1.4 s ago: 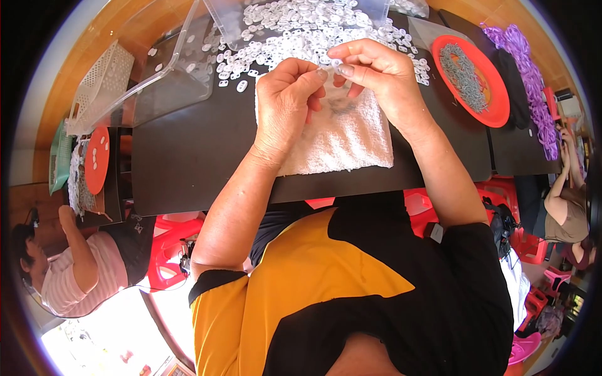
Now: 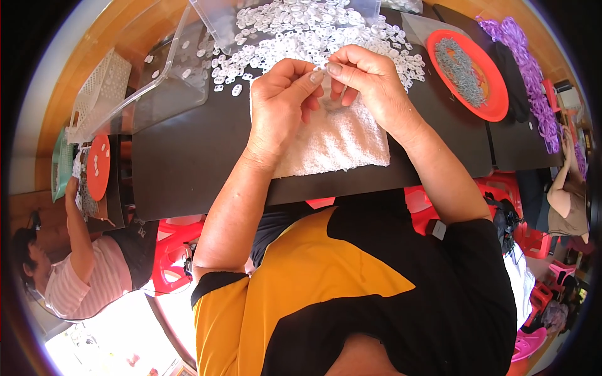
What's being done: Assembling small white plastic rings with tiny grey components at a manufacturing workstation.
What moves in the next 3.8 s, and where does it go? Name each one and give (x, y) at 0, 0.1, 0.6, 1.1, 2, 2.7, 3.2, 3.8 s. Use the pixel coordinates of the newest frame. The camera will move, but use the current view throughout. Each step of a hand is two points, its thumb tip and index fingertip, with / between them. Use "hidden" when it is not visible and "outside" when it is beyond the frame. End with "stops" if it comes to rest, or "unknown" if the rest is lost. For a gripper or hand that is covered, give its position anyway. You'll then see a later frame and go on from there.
small white plastic two-hole piece: (322, 68) (322, 68) (321, 71) (321, 72) (322, 82) (323, 91) (323, 89) (318, 86)
left hand: (318, 74)/(318, 77) (318, 73)/(319, 77) (316, 75)/(318, 78) (316, 77)/(313, 69) (330, 94)/(326, 70) (333, 99)/(321, 82) (337, 103)/(321, 79) (333, 98)/(318, 81)
right hand: (330, 66)/(327, 72) (331, 65)/(329, 72) (329, 69)/(328, 79) (331, 72)/(328, 81) (332, 72)/(329, 92) (330, 83)/(325, 100) (330, 75)/(330, 95) (328, 79)/(328, 95)

